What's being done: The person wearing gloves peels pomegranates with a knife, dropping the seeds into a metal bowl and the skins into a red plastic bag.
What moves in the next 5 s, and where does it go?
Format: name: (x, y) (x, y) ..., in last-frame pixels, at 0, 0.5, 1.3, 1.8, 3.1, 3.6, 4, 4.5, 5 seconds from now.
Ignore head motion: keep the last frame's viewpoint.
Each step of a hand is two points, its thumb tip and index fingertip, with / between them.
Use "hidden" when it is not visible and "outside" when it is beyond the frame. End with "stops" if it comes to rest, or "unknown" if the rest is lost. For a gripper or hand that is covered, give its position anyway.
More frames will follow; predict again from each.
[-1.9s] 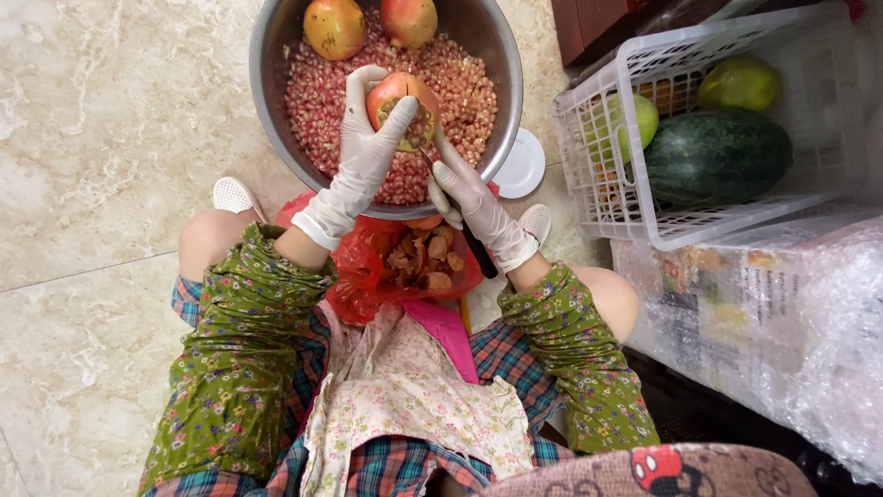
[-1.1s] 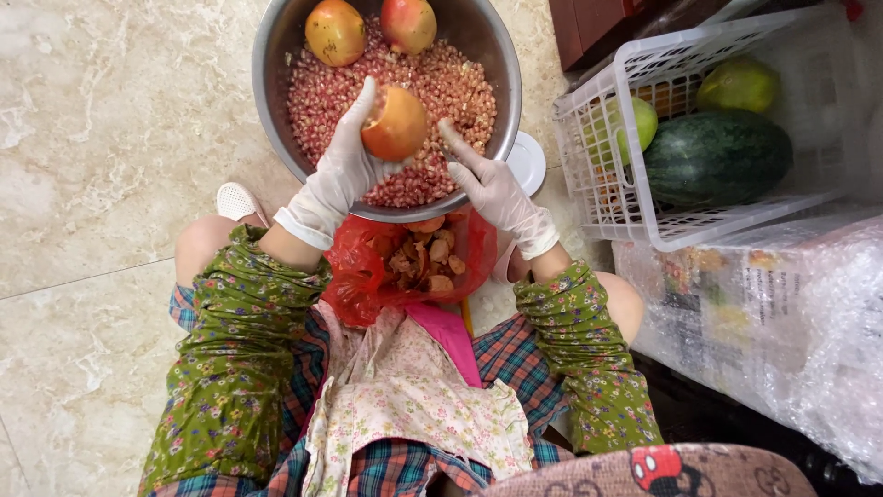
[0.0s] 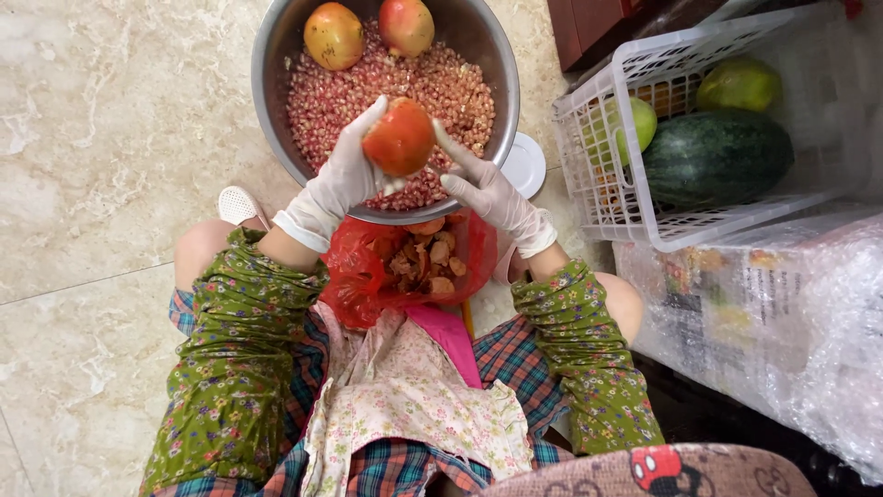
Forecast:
scored pomegranate: (399, 135) (405, 112) (398, 135) (412, 128) (426, 123) (424, 134) (431, 136) (412, 115) (414, 71)
black-handled knife: (448, 175) (464, 217) (440, 175) (437, 213) (415, 148) (444, 131) (480, 199) (449, 227) (554, 184)
pale pomegranate pith core: hidden hidden hidden hidden hidden (427, 131) (451, 119) (426, 238) (563, 133)
left hand: (379, 98)/(420, 121) (397, 106)/(377, 97) (380, 99)/(416, 125) (423, 132)/(396, 95) (399, 113)/(406, 113) (400, 117)/(408, 117) (403, 134)/(400, 119) (465, 140)/(453, 118) (410, 63)/(395, 30)
right hand: (443, 182)/(442, 125) (437, 164)/(432, 122) (437, 186)/(439, 125) (438, 107)/(411, 115) (413, 150)/(415, 132) (424, 135)/(425, 135) (457, 127)/(462, 125) (443, 244)/(437, 222) (629, 128)/(556, 119)

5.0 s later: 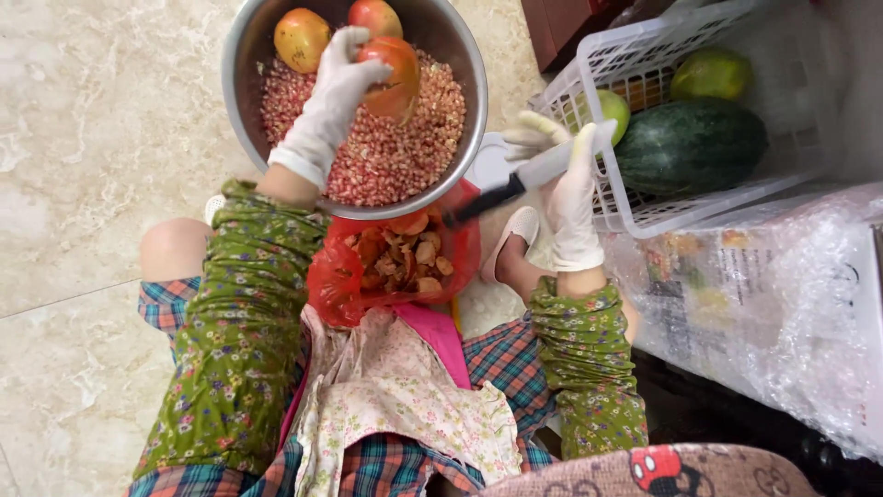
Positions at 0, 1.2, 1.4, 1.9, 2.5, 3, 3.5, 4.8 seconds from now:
scored pomegranate: (389, 76) (411, 89) (411, 100) (406, 97) (402, 92) (413, 96) (399, 97) (393, 101)
black-handled knife: (524, 179) (480, 117) (421, 154) (418, 148) (417, 141) (482, 107) (493, 102) (413, 153)
pale pomegranate pith core: (530, 130) (434, 172) hidden hidden hidden hidden hidden hidden
left hand: (384, 68)/(369, 37) (396, 108)/(404, 100) (400, 106)/(409, 100) (425, 122)/(404, 94) (422, 127)/(418, 109) (414, 98)/(420, 100) (365, 87)/(386, 85) (419, 132)/(393, 96)
right hand: (591, 122)/(524, 117) (461, 171)/(455, 165) (424, 177)/(418, 189) (416, 172)/(407, 183) (422, 171)/(410, 182) (458, 148)/(442, 159) (479, 150)/(459, 158) (417, 198)/(402, 206)

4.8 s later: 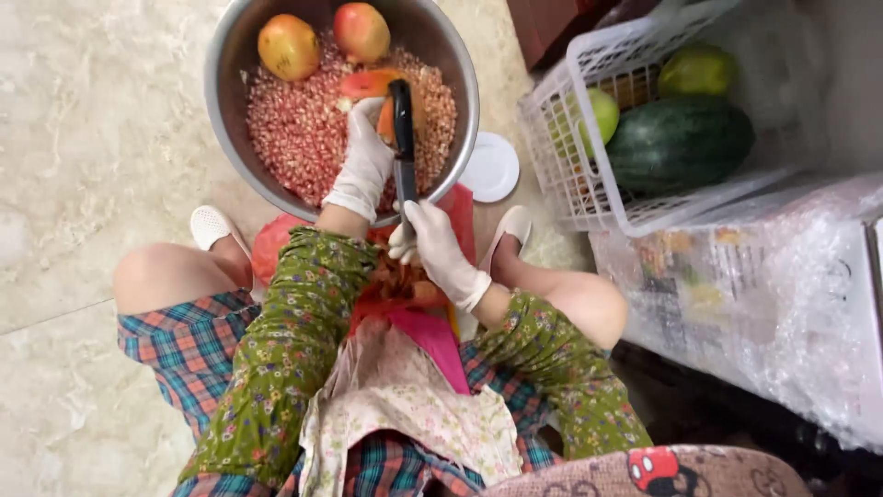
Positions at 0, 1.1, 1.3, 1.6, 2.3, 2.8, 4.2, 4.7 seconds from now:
black-handled knife: (404, 156) (456, 135) (419, 140) (439, 123) (427, 132) (452, 98) (419, 145) (423, 115)
left hand: (410, 133)/(380, 97) (377, 106)/(393, 99) (388, 112)/(397, 105) (381, 109)/(394, 98) (373, 88)/(388, 78) (356, 101)/(372, 88) (385, 119)/(381, 101) (363, 104)/(381, 97)
right hand: (411, 202)/(396, 210) (437, 190)/(422, 180) (441, 202)/(422, 197) (458, 189)/(437, 194) (455, 163)/(432, 165) (464, 174)/(442, 174) (419, 197)/(410, 203) (444, 188)/(428, 200)

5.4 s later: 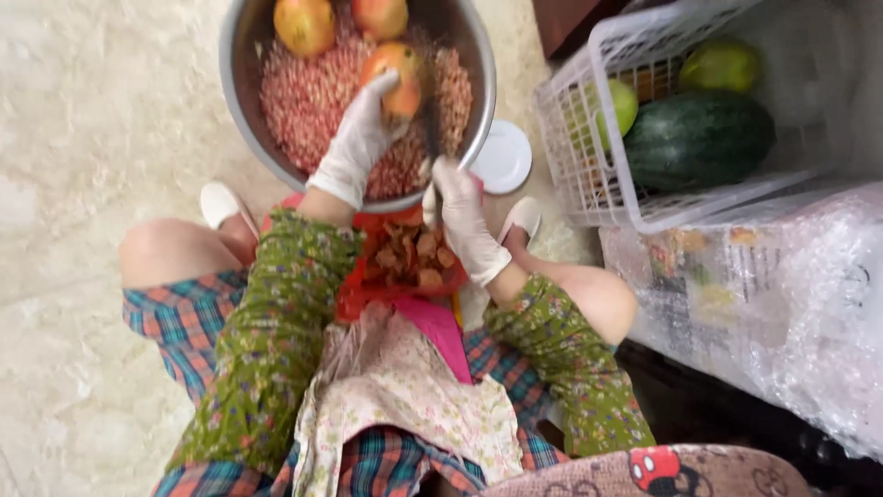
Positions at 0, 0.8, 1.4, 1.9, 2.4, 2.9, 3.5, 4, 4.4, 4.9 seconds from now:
black-handled knife: (429, 121) (424, 112) (491, 96) (416, 118) (419, 131) (471, 70) (483, 66) (421, 115) (410, 125) (407, 138)
left hand: (388, 69)/(398, 67) (377, 69)/(398, 67) (409, 109)/(375, 79) (410, 97)/(387, 71) (386, 84)/(403, 76) (370, 70)/(383, 68) (384, 61)/(401, 49) (377, 69)/(400, 65) (406, 93)/(384, 70) (374, 84)/(386, 79)
right hand: (440, 159)/(427, 173) (441, 158)/(426, 168) (471, 172)/(454, 176) (440, 170)/(423, 182) (427, 171)/(414, 181) (474, 153)/(453, 159) (487, 136)/(465, 142) (434, 158)/(416, 166) (434, 181)/(418, 195) (417, 185)/(403, 202)

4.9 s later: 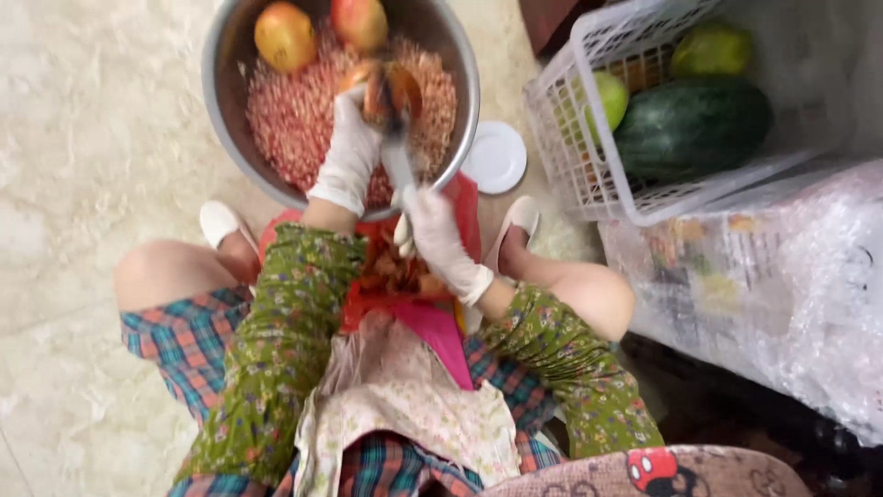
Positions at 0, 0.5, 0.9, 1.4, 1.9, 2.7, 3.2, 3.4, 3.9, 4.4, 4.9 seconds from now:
scored pomegranate: (381, 91) (380, 64) (388, 86) (395, 64) (395, 79) (362, 54) (370, 105) (377, 99) (380, 101) (363, 82) (367, 84)
black-handled knife: (393, 138) (435, 94) (406, 131) (443, 95) (458, 83) (457, 54) (492, 57) (468, 87) (486, 152) (479, 151) (464, 172)
pale pomegranate pith core: hidden hidden hidden hidden hidden hidden (446, 133) (428, 137) (440, 113) (419, 127) (401, 134)
left hand: (363, 84)/(375, 78) (367, 82)/(374, 71) (395, 106)/(379, 81) (369, 71)/(374, 56) (386, 105)/(381, 28) (355, 54)/(330, 15) (351, 91)/(364, 96) (356, 91)/(371, 95) (377, 104)/(377, 93) (355, 90)/(358, 75) (339, 88)/(379, 101)
right hand: (406, 185)/(393, 203) (440, 169)/(427, 175) (422, 177)/(408, 189) (473, 138)/(455, 147) (487, 132)/(473, 145) (478, 124)/(464, 138) (460, 128)/(459, 119) (429, 154)/(434, 139) (416, 127)/(425, 126) (395, 146)/(404, 145) (386, 156)/(395, 150)

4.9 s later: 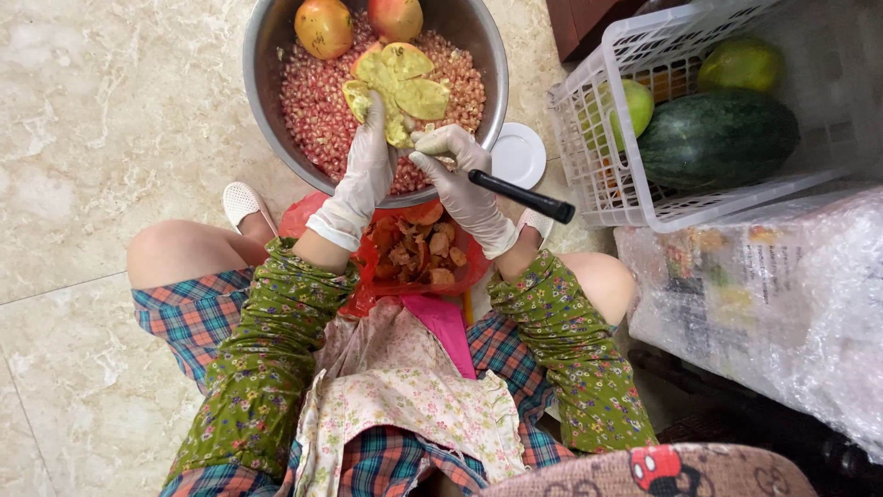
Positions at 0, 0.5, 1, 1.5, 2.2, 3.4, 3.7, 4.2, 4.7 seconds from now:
scored pomegranate: (396, 88) (401, 94) (406, 101) (395, 151) hidden hidden hidden hidden hidden
black-handled knife: (486, 179) (472, 195) (498, 167) (559, 156) (581, 148) (601, 168) (602, 168) (594, 161) (590, 158)
pale pomegranate pith core: (428, 138) (426, 141) (445, 133) (511, 131) (527, 123) (552, 139) (551, 138) (544, 134) (541, 133)
small pale pith scrap: (454, 153) (454, 153) (454, 153) (454, 153) (454, 153) hidden hidden (437, 91) (431, 107)
left hand: (369, 90)/(405, 106) (374, 99)/(408, 109) (379, 111)/(389, 99) (372, 150)/(391, 147) (402, 241)/(404, 246) (430, 84)/(434, 82) (442, 75)/(440, 72) (426, 82)/(431, 72) (424, 85)/(435, 81)
right hand: (411, 158)/(421, 153) (410, 158)/(419, 157) (421, 143)/(424, 147) (489, 133)/(487, 133) (505, 135)/(506, 129) (528, 141)/(531, 143) (526, 141)/(530, 141) (521, 140)/(526, 136) (516, 139)/(520, 136)

